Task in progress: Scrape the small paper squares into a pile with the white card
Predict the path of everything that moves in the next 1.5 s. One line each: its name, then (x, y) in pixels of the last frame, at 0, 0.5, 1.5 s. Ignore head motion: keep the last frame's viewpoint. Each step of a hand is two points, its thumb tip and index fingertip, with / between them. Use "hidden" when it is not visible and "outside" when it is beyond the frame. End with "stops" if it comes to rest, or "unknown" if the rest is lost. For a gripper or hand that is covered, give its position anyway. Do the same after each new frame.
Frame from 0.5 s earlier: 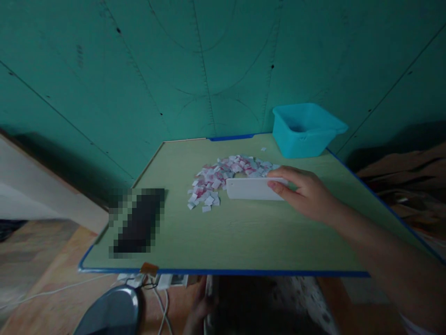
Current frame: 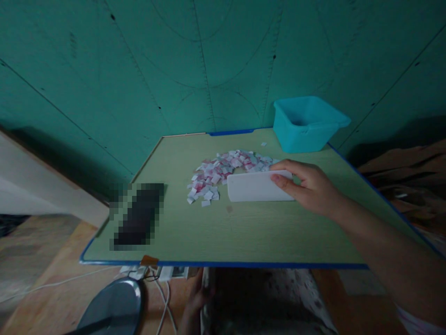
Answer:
white plastic card: (260, 186) (249, 196) (246, 231)
right hand: (274, 177)/(267, 176) (263, 187)/(262, 186) (257, 215)/(261, 216)

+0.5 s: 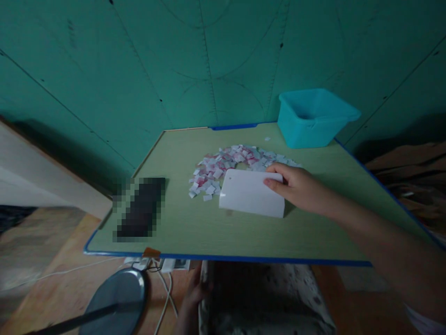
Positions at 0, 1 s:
white plastic card: (252, 192) (247, 226)
right hand: (266, 182)/(264, 182) (259, 211)/(263, 212)

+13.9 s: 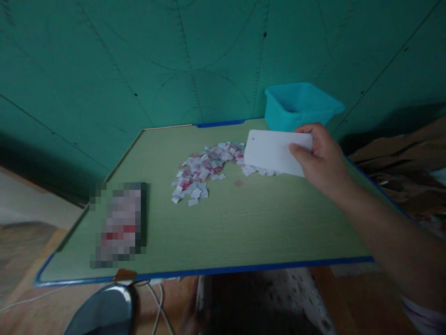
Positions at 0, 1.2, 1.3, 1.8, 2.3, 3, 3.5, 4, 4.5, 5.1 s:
white plastic card: (278, 152) (274, 151) (271, 154) (269, 154) (272, 154) (265, 160) (278, 155) (279, 156) (280, 154) (276, 156)
right hand: (290, 148)/(290, 136) (286, 152)/(283, 140) (284, 153)/(281, 142) (283, 156)/(280, 144) (284, 154)/(282, 141) (280, 159)/(277, 145) (292, 149)/(291, 136) (290, 149)/(289, 137) (293, 149)/(291, 137) (291, 152)/(288, 140)

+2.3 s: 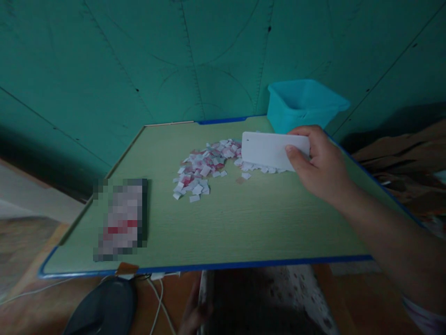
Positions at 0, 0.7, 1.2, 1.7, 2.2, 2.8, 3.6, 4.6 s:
white plastic card: (275, 151) (268, 157) (281, 152) (282, 153) (284, 151) (279, 153) (282, 153) (265, 155)
right hand: (287, 151)/(286, 138) (283, 156)/(281, 142) (296, 146)/(295, 133) (294, 146)/(293, 134) (297, 146)/(295, 134) (295, 149)/(292, 137) (296, 148)/(295, 136) (280, 153)/(282, 140)

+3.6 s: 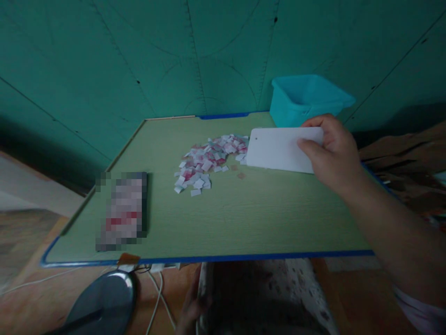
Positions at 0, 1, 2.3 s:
white plastic card: (284, 149) (267, 151) (255, 161)
right hand: (298, 144)/(298, 131) (282, 149)/(284, 136) (270, 154)/(271, 144)

